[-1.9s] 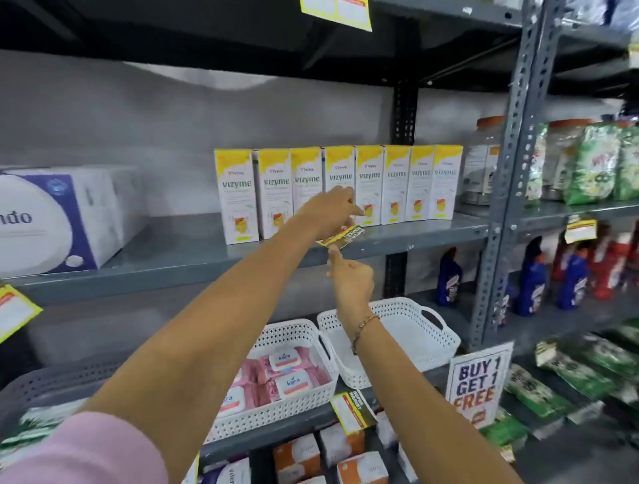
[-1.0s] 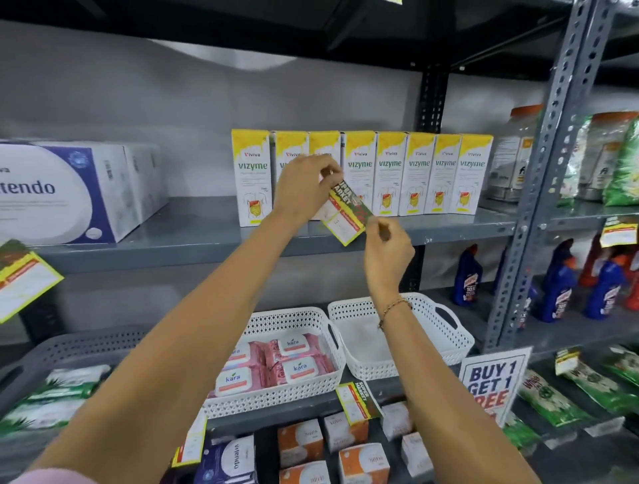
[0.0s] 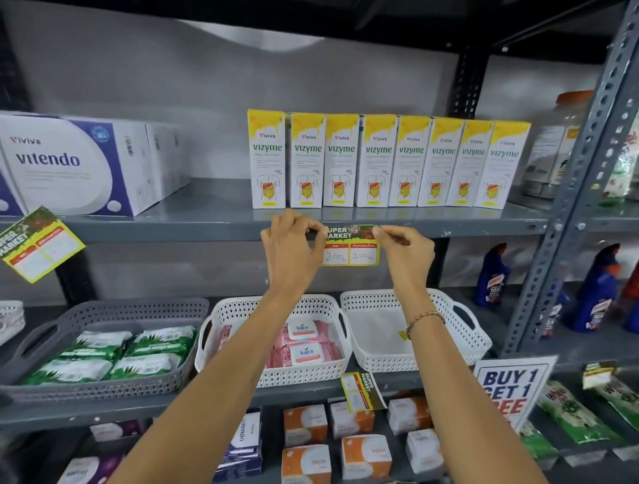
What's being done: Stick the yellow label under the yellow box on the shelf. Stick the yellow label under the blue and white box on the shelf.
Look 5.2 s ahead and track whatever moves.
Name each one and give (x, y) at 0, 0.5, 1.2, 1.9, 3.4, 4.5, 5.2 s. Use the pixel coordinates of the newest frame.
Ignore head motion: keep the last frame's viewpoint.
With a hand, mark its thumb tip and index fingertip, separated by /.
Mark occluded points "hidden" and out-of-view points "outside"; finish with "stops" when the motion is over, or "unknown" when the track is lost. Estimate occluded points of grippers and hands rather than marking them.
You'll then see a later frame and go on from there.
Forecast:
yellow supermarket price label: (349, 245) (351, 244) (351, 242) (349, 243) (321, 249) stops
yellow supermarket price label: (39, 245) (39, 245) (39, 245) (39, 245) outside outside outside
left hand: (324, 227)/(322, 231) (325, 226)/(323, 230) (350, 220)/(320, 211) (330, 223)/(320, 219) outside outside outside
right hand: (374, 228)/(378, 227) (377, 227)/(378, 226) (352, 219)/(389, 225) (376, 220)/(398, 228) (37, 215)/(45, 222) (37, 224)/(33, 235) outside/(49, 218)

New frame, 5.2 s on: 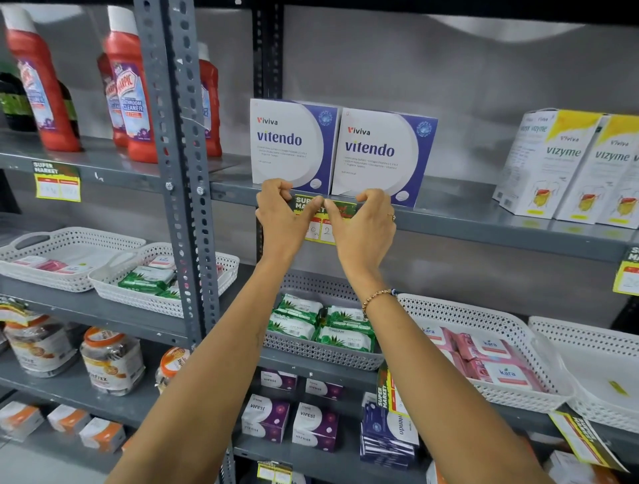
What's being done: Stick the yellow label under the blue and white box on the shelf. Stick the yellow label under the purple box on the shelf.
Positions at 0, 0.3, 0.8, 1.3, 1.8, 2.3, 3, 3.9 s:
yellow supermarket price label: (321, 221) (322, 219) (318, 219) (325, 219) (330, 235) stops
yellow supermarket price label: (390, 391) (390, 391) (390, 391) (390, 391) (390, 391) (395, 389) (373, 408) (311, 385)
left hand: (322, 197)/(293, 190) (298, 198)/(285, 186) (320, 197)/(290, 190) (298, 200)/(291, 195) (376, 323)/(366, 332) (379, 398)/(376, 423) (340, 392)/(347, 392) (289, 367)/(286, 372)
right hand: (327, 199)/(360, 200) (349, 208)/(359, 211) (326, 200)/(353, 212) (357, 200)/(376, 214) (393, 326)/(399, 329) (416, 397)/(418, 402) (394, 387)/(392, 388) (333, 378)/(334, 386)

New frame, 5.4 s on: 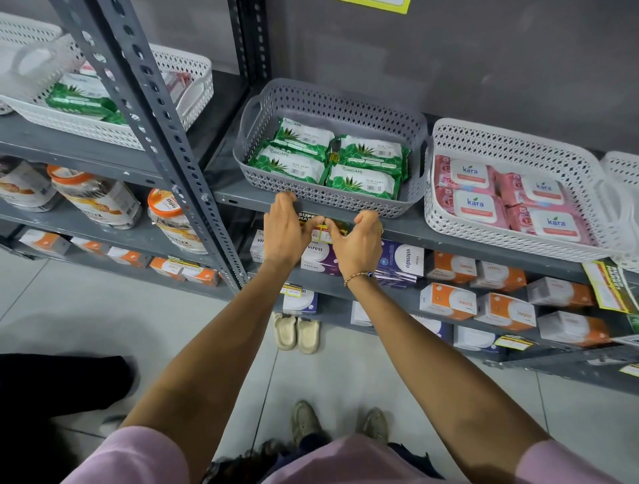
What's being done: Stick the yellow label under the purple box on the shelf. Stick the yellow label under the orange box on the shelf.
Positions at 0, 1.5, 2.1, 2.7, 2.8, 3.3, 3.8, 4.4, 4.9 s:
yellow supermarket price label: (611, 286) (611, 286) (607, 293) (550, 304) (543, 300) (508, 283) (501, 280) (502, 272) (504, 273)
left hand: (324, 215)/(295, 206) (503, 263)/(487, 265) (566, 288)/(563, 290) (537, 278)/(531, 278) (525, 275)/(518, 275) (489, 261)/(479, 264) (487, 261)/(476, 263) (474, 261)/(474, 262) (486, 255)/(479, 261)
right hand: (327, 221)/(356, 223) (555, 288)/(556, 288) (631, 309)/(611, 316) (583, 303)/(577, 305) (577, 295)/(572, 297) (538, 271)/(535, 273) (528, 270)/(529, 271) (529, 266)/(533, 275) (539, 279)/(531, 277)

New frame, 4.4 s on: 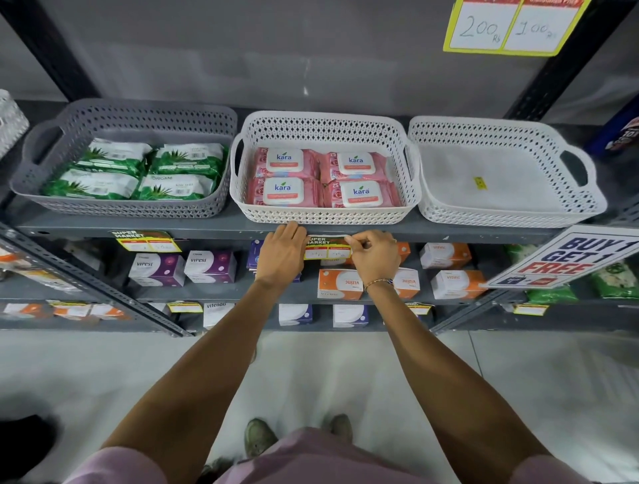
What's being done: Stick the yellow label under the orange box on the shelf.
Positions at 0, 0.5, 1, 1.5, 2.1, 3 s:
left hand: (301, 242)/(298, 244) (305, 235)/(302, 241) (308, 236)/(303, 239) (305, 234)/(301, 237) (316, 233)/(295, 236) (310, 229)/(296, 233)
right hand: (347, 236)/(353, 244) (363, 247)/(354, 247) (352, 237)/(354, 242) (359, 238)/(358, 241) (351, 232)/(364, 235) (339, 234)/(365, 233)

